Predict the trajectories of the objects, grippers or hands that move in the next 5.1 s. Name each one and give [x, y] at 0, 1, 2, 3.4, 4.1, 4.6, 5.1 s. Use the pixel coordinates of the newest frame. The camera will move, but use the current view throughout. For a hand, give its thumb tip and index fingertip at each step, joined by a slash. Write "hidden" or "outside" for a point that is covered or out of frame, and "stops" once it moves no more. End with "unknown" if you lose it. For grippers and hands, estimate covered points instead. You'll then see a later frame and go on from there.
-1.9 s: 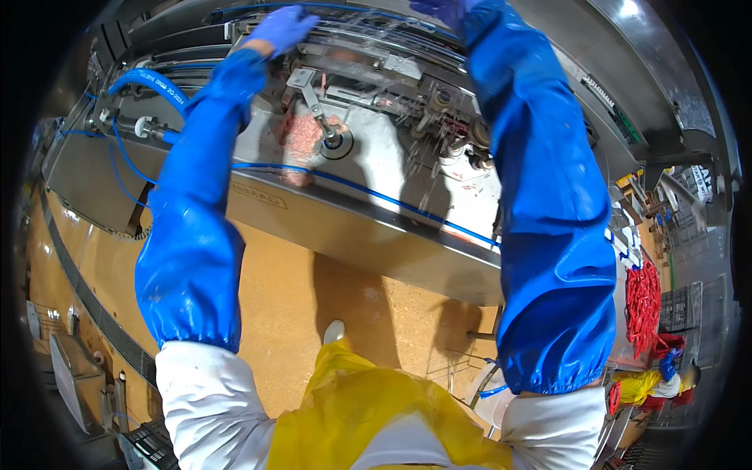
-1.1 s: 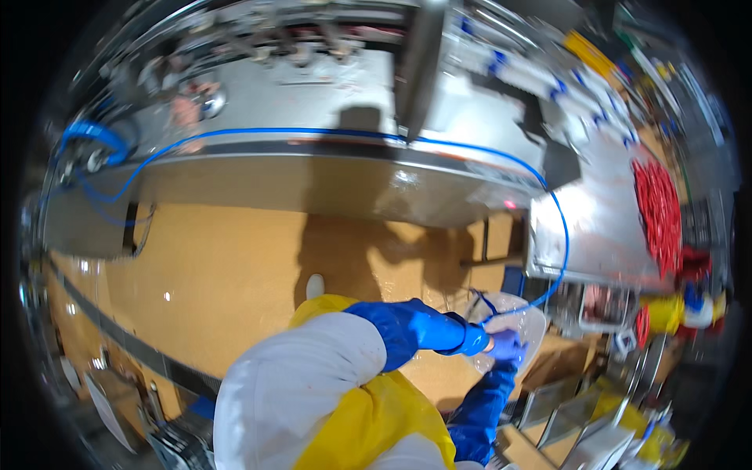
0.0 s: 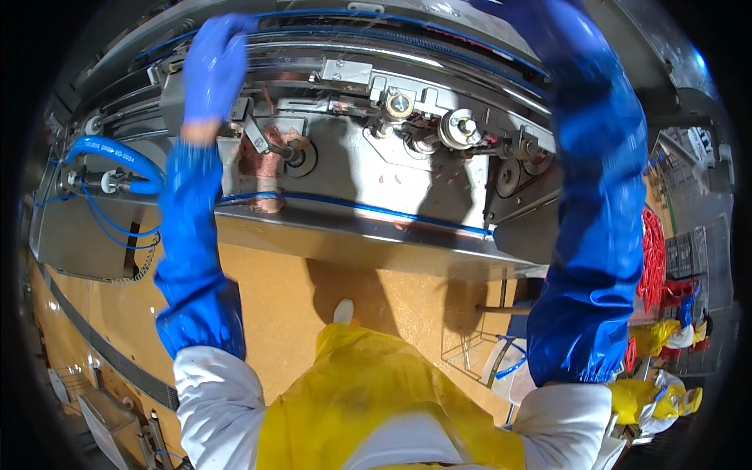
left hand: [242, 29]/[248, 20] [535, 365]/[535, 369] [120, 159]/[119, 152] [374, 354]/[373, 351] [531, 354]/[531, 364] [386, 296]/[381, 292] [192, 5]/[191, 2]
right hand: outside [525, 372]/[523, 368] [107, 77]/[107, 89] [466, 363]/[457, 370] [522, 373]/[521, 366] [409, 308]/[400, 304] [156, 9]/outside

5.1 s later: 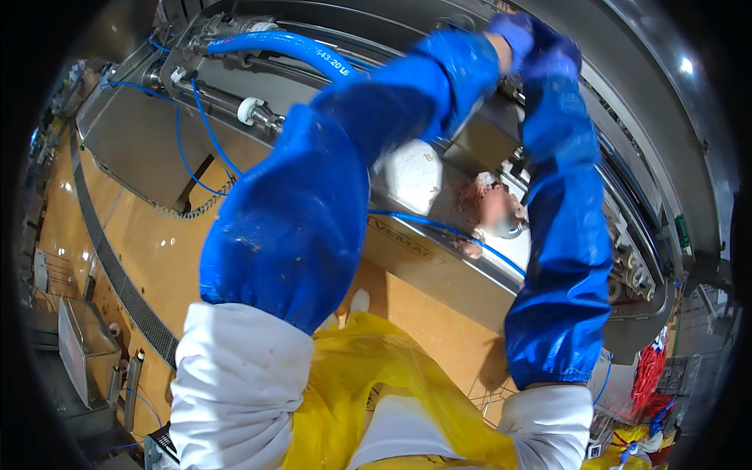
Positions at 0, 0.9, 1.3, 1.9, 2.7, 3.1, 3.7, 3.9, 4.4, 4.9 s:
curved transparent machine hood with black handle: [664, 117] [664, 117] [485, 15] [583, 25] [581, 234] [628, 344] stops
left hand: [527, 38]/[520, 28] [250, 16]/[254, 24] outside outside [414, 240]/[401, 234] [487, 449]/[484, 445] [536, 439]/[533, 441] outside [522, 464]/[520, 460] [579, 444]/[581, 438]
right hand: [539, 26]/[536, 13] [380, 43]/[386, 48] [446, 202]/[454, 204] [366, 431]/[364, 431] outside outside [537, 468]/[531, 467] outside/[560, 469] [567, 466]/[566, 464] [600, 423]/[605, 417]

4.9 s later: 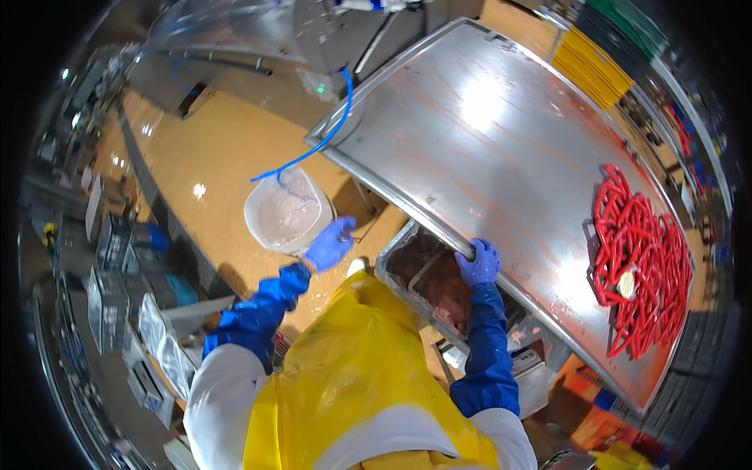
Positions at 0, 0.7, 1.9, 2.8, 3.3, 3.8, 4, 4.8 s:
left hand: [350, 241]/[353, 224] [327, 92]/[330, 90] [294, 204]/[291, 205] [336, 288]/[336, 289] [359, 283]/[365, 284] [339, 275]/[341, 277] [349, 248]/[350, 254] [317, 114]/[317, 111]
right hand: [466, 254]/[479, 242] [458, 254]/[470, 238] [433, 229]/[433, 242] [472, 304]/[472, 303] [447, 272]/[444, 267] [464, 301]/[465, 296] [490, 249]/[493, 248] [489, 249]/[492, 252]

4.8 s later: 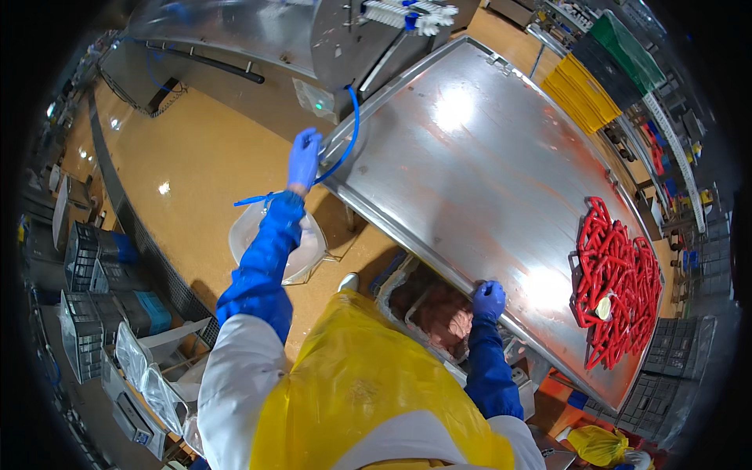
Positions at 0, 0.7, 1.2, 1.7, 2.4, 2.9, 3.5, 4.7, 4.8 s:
chain of red linked sausages: hidden hidden hidden [483, 80] [470, 143] [459, 214] [456, 255] [451, 201] [455, 200]
left hand: [320, 139]/[317, 133] [333, 105]/[332, 105] [336, 108]/[334, 108] [331, 112]/[330, 110] [354, 286]/[358, 282] [455, 246]/[461, 252] [456, 277]/[456, 278] [452, 240]/[443, 229] [458, 249]/[449, 237]
right hand: [485, 285]/[487, 288] [487, 291]/[489, 294] [486, 291]/[490, 294] [485, 290]/[490, 295] [462, 166]/[470, 165] [456, 289]/[449, 291] [447, 332]/[441, 330] [576, 251]/[571, 262] [577, 253]/[570, 262]

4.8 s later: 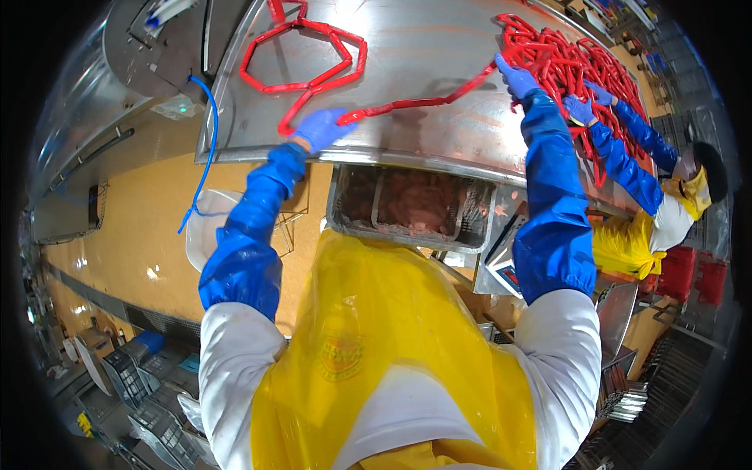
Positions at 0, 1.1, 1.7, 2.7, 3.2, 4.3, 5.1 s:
chain of red linked sausages: [327, 88] [335, 106] [350, 85] [356, 70] [362, 67] [322, 64] [317, 53]
left hand: [354, 127]/[344, 123] [424, 164]/[426, 170] [416, 154]/[416, 160] [417, 134]/[423, 132] [419, 154]/[414, 162] [423, 138]/[417, 146] [433, 122]/[431, 135]
right hand: [497, 62]/[498, 75] [429, 164]/[430, 172] [421, 164]/[423, 163] [420, 140]/[421, 138] [414, 161]/[409, 161] [426, 189]/[425, 189] [424, 143]/[421, 144]

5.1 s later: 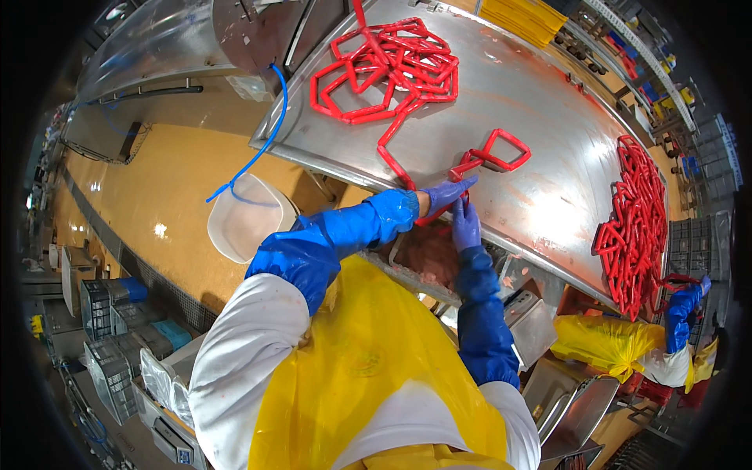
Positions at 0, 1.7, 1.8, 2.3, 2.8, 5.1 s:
chain of red linked sausages: [399, 92] [347, 111] [342, 99] stops
left hand: [477, 186]/[470, 197] [361, 116]/[359, 108] [293, 158]/[293, 154] [275, 216]/[298, 229] [310, 272]/[313, 273] unknown
right hand: [463, 202]/[459, 203] [466, 142]/[465, 132] [449, 208]/[445, 199] [322, 216]/[319, 212] [427, 296]/[428, 289] [454, 321]/[449, 311]

